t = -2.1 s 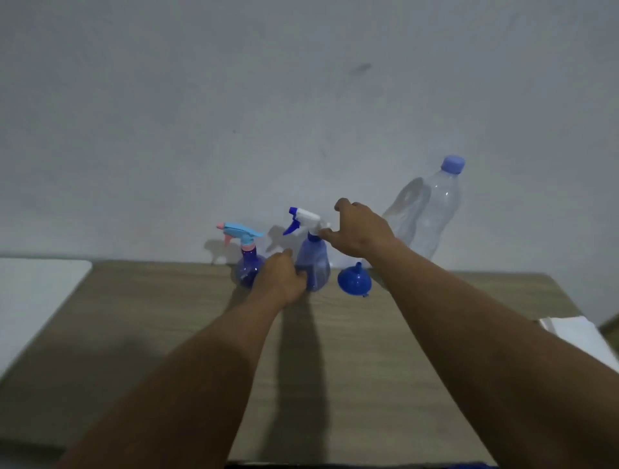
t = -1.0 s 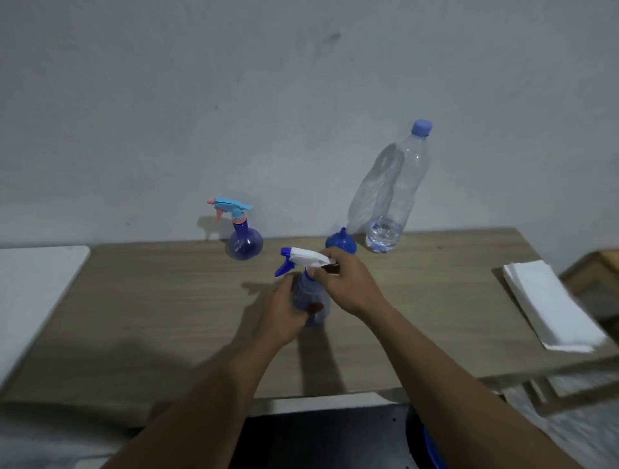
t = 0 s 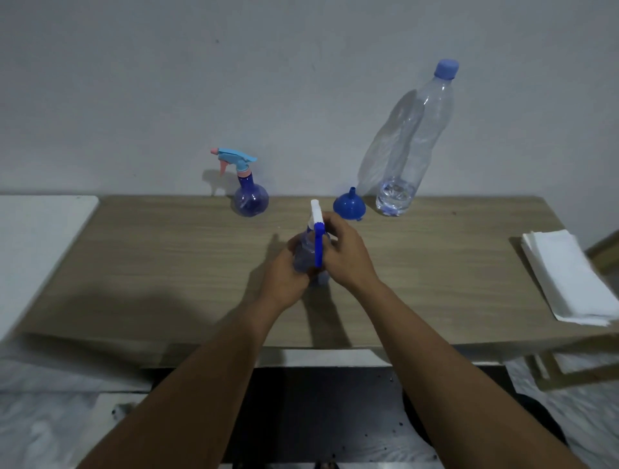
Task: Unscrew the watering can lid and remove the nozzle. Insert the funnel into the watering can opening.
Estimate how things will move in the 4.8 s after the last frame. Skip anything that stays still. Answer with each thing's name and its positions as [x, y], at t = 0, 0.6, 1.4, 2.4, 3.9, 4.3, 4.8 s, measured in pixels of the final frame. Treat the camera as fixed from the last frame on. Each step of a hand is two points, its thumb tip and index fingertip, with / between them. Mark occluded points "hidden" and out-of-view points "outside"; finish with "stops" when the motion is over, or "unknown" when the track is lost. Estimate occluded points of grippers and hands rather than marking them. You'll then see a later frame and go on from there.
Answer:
white and blue spray nozzle with tube: [317, 219] [314, 218] [316, 216] [311, 218] [359, 246] [355, 264] [356, 264]
left hand: [316, 266]/[311, 240] [314, 265]/[310, 239] [318, 262]/[308, 234] [309, 265]/[303, 247] [324, 264]/[314, 229] [322, 259]/[305, 230] [320, 261]/[303, 230]
right hand: [310, 237]/[311, 222] [312, 234]/[313, 221] [309, 234]/[313, 216] [304, 243]/[316, 198] [362, 259]/[368, 230] [350, 265]/[362, 250] [339, 214]/[357, 200]

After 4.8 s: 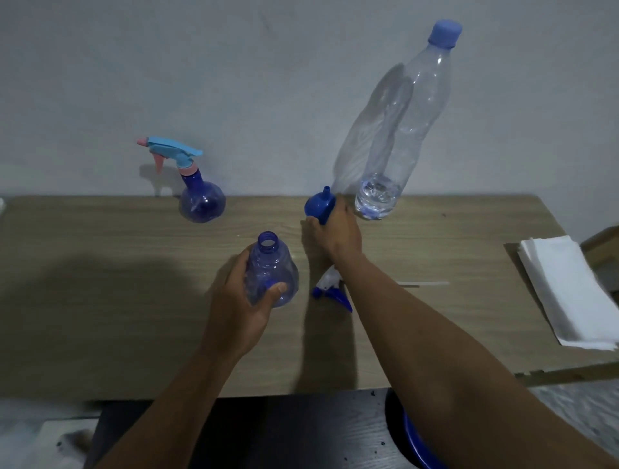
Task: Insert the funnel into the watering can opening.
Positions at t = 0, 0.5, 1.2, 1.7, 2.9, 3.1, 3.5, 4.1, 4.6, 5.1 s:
translucent blue spray bottle body: [271, 272] [272, 271] [269, 275] [270, 278] [258, 277] [256, 277] [253, 275] [254, 274] [252, 273] [256, 277]
blue plastic funnel: [320, 206] [316, 210] [285, 193] [246, 211] [184, 258] [184, 258] [184, 258] [184, 258] [179, 260] [263, 214]
left hand: [282, 286]/[260, 246] [282, 285]/[259, 245] [281, 288]/[261, 251] [281, 287]/[262, 255] [273, 289]/[247, 248] [273, 289]/[247, 251] [269, 290]/[249, 252] [271, 289]/[246, 254] [272, 286]/[243, 249] [268, 294]/[251, 253]
right hand: [310, 219]/[332, 201] [309, 220]/[331, 190] [272, 195]/[302, 158] [244, 242]/[278, 187] [270, 218]/[277, 202] [236, 222]/[240, 199] [212, 240]/[166, 233] [197, 246]/[161, 235] [208, 272]/[177, 263] [271, 197]/[273, 206]

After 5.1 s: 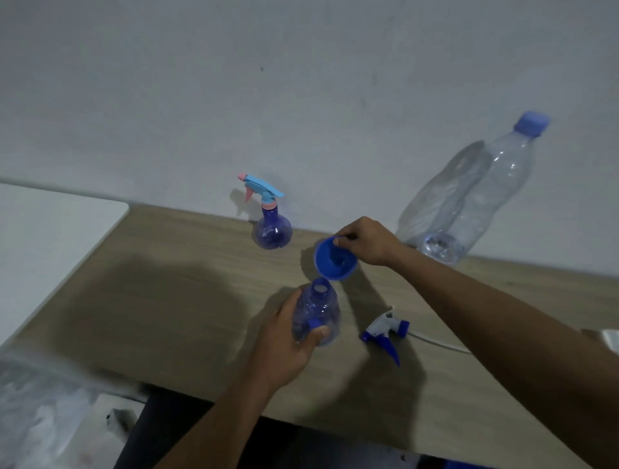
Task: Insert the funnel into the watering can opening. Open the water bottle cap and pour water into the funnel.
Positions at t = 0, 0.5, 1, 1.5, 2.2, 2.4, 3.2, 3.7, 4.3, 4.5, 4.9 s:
blue plastic funnel: [335, 258] [330, 252] [319, 274] [326, 259] [321, 272] [316, 273] [326, 273] stops
large clear plastic water bottle: [483, 194] [483, 194] [483, 194] [483, 194] [483, 194] [483, 194] [483, 194] [483, 194] [480, 211] [490, 238] [494, 293]
left hand: [324, 330]/[315, 289] [325, 330]/[314, 289] [327, 328]/[312, 285] [325, 331]/[315, 289] [327, 335]/[322, 291] [325, 333]/[317, 288] [317, 349]/[295, 316] [468, 303]/[450, 283] [491, 240]/[455, 203] [506, 260]/[467, 213] [513, 310]/[479, 256]
right hand: [337, 239]/[337, 247] [360, 226]/[347, 237] [358, 250]/[350, 240] [367, 249]/[356, 247] [327, 263]/[352, 244] [294, 285]/[352, 237] [330, 261]/[377, 230] [492, 192]/[569, 150] [478, 192]/[525, 148] [492, 218]/[537, 168] [517, 271]/[541, 215]

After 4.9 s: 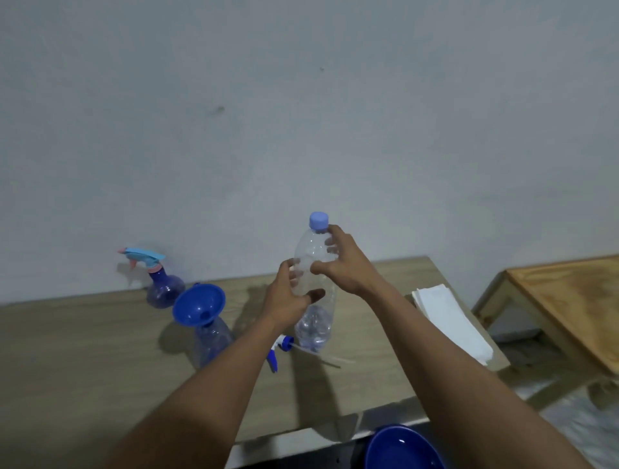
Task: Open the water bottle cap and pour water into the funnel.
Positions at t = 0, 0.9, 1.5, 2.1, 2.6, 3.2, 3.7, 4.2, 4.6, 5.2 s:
large clear plastic water bottle: [315, 284] [314, 291] [315, 291] [315, 289] [315, 286] [314, 283] [316, 287] [302, 290] [273, 275] [281, 282]
light blue bottle cap: [319, 220] [317, 227] [319, 226] [317, 224] [357, 248] [355, 352] stops
left hand: [324, 291]/[302, 264] [321, 300]/[305, 276] [322, 298]/[305, 274] [323, 297]/[306, 273] [322, 298]/[307, 277] [319, 299]/[302, 276] [273, 313]/[265, 306] [231, 314]/[171, 293] [220, 315]/[184, 300] [217, 315]/[195, 299]
right hand: [311, 266]/[319, 231] [308, 227]/[317, 227] [310, 225]/[318, 224] [314, 225]/[314, 215] [355, 251]/[353, 246] [363, 357]/[358, 337] [302, 278]/[335, 230] [290, 274]/[306, 227] [254, 270]/[240, 220] [252, 287]/[213, 251]

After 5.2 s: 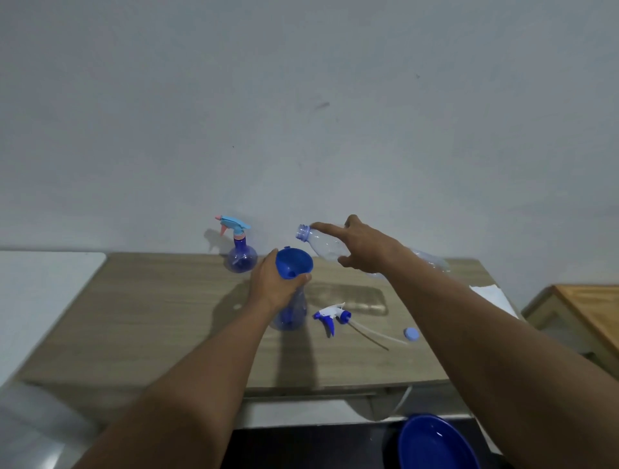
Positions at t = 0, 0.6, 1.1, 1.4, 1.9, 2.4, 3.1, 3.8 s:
large clear plastic water bottle: [369, 252] [379, 252] [385, 247] [386, 245] [388, 242] [341, 250] [340, 238] [342, 232]
left hand: [313, 273]/[291, 259] [309, 272]/[293, 261] [308, 274]/[293, 258] [309, 273]/[293, 257] [308, 273]/[292, 256] [307, 273]/[293, 258] [309, 274]/[292, 252] [307, 284]/[271, 255]
right hand: [342, 255]/[315, 220] [347, 256]/[312, 230] [349, 255]/[314, 232] [350, 255]/[314, 233] [351, 252]/[315, 230] [339, 252]/[319, 216] [336, 228]/[353, 193] [310, 250]/[324, 218]

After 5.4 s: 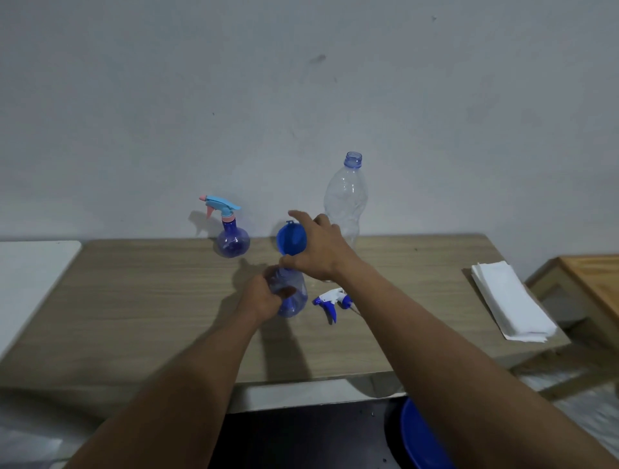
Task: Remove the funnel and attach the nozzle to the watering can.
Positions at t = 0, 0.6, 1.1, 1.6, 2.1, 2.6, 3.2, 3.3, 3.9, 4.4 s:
white and blue spray nozzle with tube: [332, 298] [332, 298] [332, 298] [332, 298] [334, 295] [343, 239] [296, 167] [292, 178] [280, 246] [291, 244]
blue plastic funnel: [292, 240] [330, 303] [314, 334] [305, 335] stops
left hand: [288, 276]/[286, 269] [292, 293]/[286, 273] [291, 290]/[287, 271] [293, 289]/[289, 268] [291, 290]/[290, 269] [293, 290]/[287, 270] [292, 291]/[284, 271] [293, 291]/[284, 271] [292, 291]/[286, 272] [283, 291]/[287, 276]
right hand: [282, 259]/[291, 213] [320, 311]/[322, 279] [301, 354]/[315, 318] [305, 338]/[316, 311] [344, 298]/[340, 283] [347, 255]/[348, 240] [299, 186]/[306, 167] [296, 196]/[301, 178] [287, 257]/[285, 246] [281, 263]/[291, 255]

